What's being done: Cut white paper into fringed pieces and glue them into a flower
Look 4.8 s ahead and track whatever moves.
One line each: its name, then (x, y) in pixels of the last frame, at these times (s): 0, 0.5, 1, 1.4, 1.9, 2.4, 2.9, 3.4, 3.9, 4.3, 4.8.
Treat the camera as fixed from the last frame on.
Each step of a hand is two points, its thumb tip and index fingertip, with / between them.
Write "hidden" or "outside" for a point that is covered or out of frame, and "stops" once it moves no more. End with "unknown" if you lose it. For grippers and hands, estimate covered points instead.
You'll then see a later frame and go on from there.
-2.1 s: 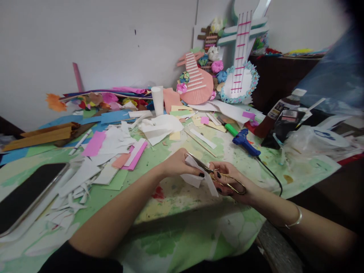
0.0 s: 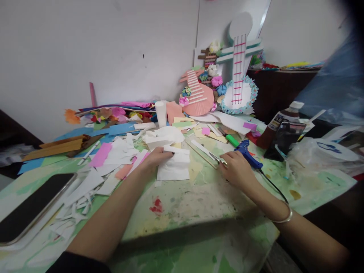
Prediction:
gold-handled scissors: (220, 161) (223, 163) (226, 165) stops
square white tissue sheet: (174, 164) (182, 157) (184, 160) (183, 160) (179, 162) (179, 162) (179, 162) (179, 162) (179, 162) (179, 162) (193, 150)
white tissue sheet with rounded edge: (165, 136) (165, 136) (165, 136) (165, 136) (165, 136) (165, 136) (165, 136) (165, 137) (166, 135) (173, 149) (176, 159)
narrow white tissue scrap: hidden hidden (179, 148) (191, 144) (193, 139) (181, 148) (151, 138) hidden hidden hidden hidden
left hand: (176, 156)/(176, 154) (178, 151)/(177, 155) (177, 152)/(174, 156) (173, 150)/(171, 154) (174, 149)/(171, 141) (183, 148)/(186, 142) (155, 140)/(157, 137) (148, 148)/(153, 144) (154, 134)/(150, 128) (166, 143)/(162, 133) (174, 154)/(175, 143)
right hand: (220, 162)/(218, 161) (188, 143)/(186, 144) (185, 155)/(183, 155) (200, 144)/(200, 145) (199, 142)/(196, 138) (183, 151)/(180, 154) (183, 152)/(174, 151) (192, 146)/(186, 146) (186, 145)/(188, 127) (187, 151)/(184, 142) (188, 150)/(185, 142)

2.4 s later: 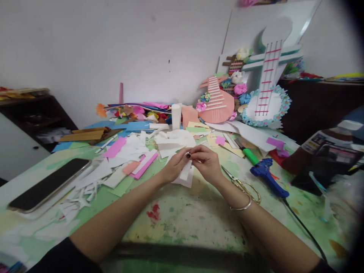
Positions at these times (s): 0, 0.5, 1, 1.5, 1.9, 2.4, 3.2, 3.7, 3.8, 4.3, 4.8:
square white tissue sheet: (185, 175) (185, 175) (185, 175) (185, 175) (185, 175) (203, 162) (222, 148) (223, 147) (221, 147) (215, 138) (186, 168)
white tissue sheet with rounded edge: (176, 140) (176, 140) (176, 140) (177, 139) (182, 154) (183, 166) (179, 151) (181, 141) (181, 141) (178, 144) (178, 144)
narrow white tissue scrap: (189, 155) (162, 139) hidden hidden hidden hidden hidden hidden hidden hidden hidden
left hand: (191, 155)/(196, 149) (165, 142)/(167, 139) (157, 148)/(163, 145) (164, 136)/(162, 129) (175, 146)/(173, 135) (181, 159)/(184, 148) (173, 145)/(171, 139) (186, 152)/(188, 144) (188, 157)/(188, 146) (192, 169)/(190, 141) (173, 179)/(175, 182)
right hand: (191, 159)/(187, 161) (191, 160)/(182, 157) (202, 155)/(195, 153) (195, 152)/(201, 133) (195, 158)/(194, 149) (197, 159)/(195, 149) (228, 140)/(232, 133) (225, 142)/(227, 134) (225, 142)/(229, 132) (213, 149)/(208, 132) (206, 176)/(195, 167)

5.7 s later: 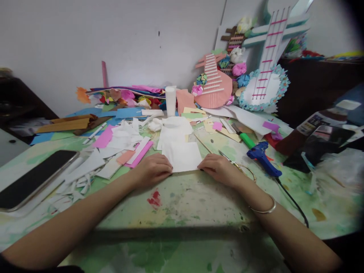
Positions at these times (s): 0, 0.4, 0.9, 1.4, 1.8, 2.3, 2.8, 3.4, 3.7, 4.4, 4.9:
left hand: (171, 173)/(173, 175) (167, 168)/(165, 171) (166, 167)/(160, 172) (166, 168)/(158, 172) (165, 170)/(158, 173) (164, 170)/(156, 172) (164, 170)/(157, 170) (170, 175)/(183, 173) (169, 174)/(191, 170) (179, 177)/(205, 167) (169, 176)/(182, 169)
right hand: (203, 167)/(198, 171) (203, 166)/(201, 167) (204, 166)/(205, 170) (203, 166)/(205, 169) (203, 166)/(205, 169) (203, 167)/(205, 169) (203, 167)/(205, 168) (204, 168)/(206, 167) (206, 167)/(204, 163) (210, 159)/(206, 157) (202, 179)/(190, 172)

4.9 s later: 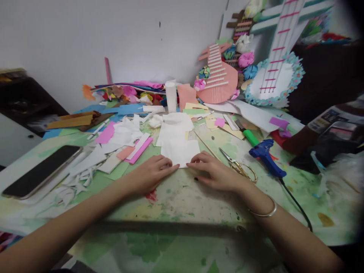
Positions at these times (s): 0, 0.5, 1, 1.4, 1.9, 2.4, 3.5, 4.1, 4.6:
left hand: (166, 173)/(180, 166) (160, 182)/(169, 170) (153, 184)/(167, 169) (153, 183)/(158, 171) (159, 182)/(167, 169) (162, 170)/(160, 157) (161, 164)/(161, 167) (161, 166)/(157, 168) (168, 173)/(180, 167)
right hand: (199, 176)/(187, 169) (190, 179)/(182, 170) (196, 181)/(195, 169) (205, 180)/(203, 177) (199, 180)/(199, 168) (208, 177)/(203, 165) (200, 164)/(200, 165) (201, 163)/(203, 166) (202, 163)/(203, 164)

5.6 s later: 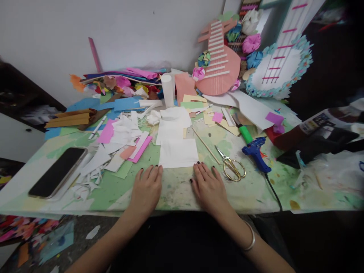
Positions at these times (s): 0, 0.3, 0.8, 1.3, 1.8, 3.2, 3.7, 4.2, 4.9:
gold-handled scissors: (229, 163) (229, 163) (228, 162) (229, 161) (206, 168) (205, 185) (203, 185) (203, 187) (201, 189)
square white tissue sheet: (179, 153) (179, 153) (181, 153) (175, 131) (175, 157) (173, 164) (172, 165) stops
left hand: (157, 179)/(164, 168) (169, 165)/(167, 165) (174, 154)/(170, 138) (170, 137)/(171, 134) (170, 158)/(168, 150) (166, 165)/(169, 148) (165, 167)/(168, 150) (163, 169)/(168, 150) (162, 170)/(169, 148)
right hand: (195, 178)/(193, 165) (216, 174)/(210, 167) (230, 165)/(233, 168) (229, 166)/(231, 163) (203, 157)/(195, 162) (211, 179)/(194, 197) (208, 179)/(189, 197) (207, 180)/(193, 201) (203, 183)/(193, 204)

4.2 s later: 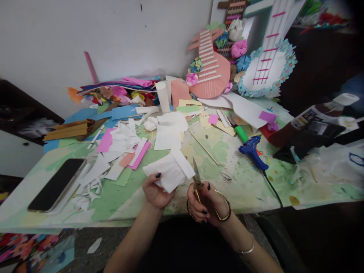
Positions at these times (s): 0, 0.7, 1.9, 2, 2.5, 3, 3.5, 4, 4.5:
gold-handled scissors: (201, 188) (200, 190) (213, 196) (213, 193) (203, 159) (199, 149) (204, 151) stops
square white tissue sheet: (170, 170) (169, 170) (183, 183) (185, 184) (177, 160) (174, 154) (175, 160) stops
left hand: (162, 173)/(166, 154) (161, 175)/(167, 153) (188, 183)/(187, 185) (189, 180)/(187, 183) (182, 151)/(183, 150) (184, 144)/(183, 144) (186, 147)/(187, 149) (186, 148)/(187, 149) (185, 149)/(183, 148)
right hand: (204, 182)/(192, 203) (201, 184)/(193, 205) (203, 212)/(210, 200) (204, 210)/(209, 201) (202, 161)/(195, 172) (198, 152)/(191, 161) (201, 154)/(193, 163) (200, 155)/(196, 165) (200, 158)/(197, 165)

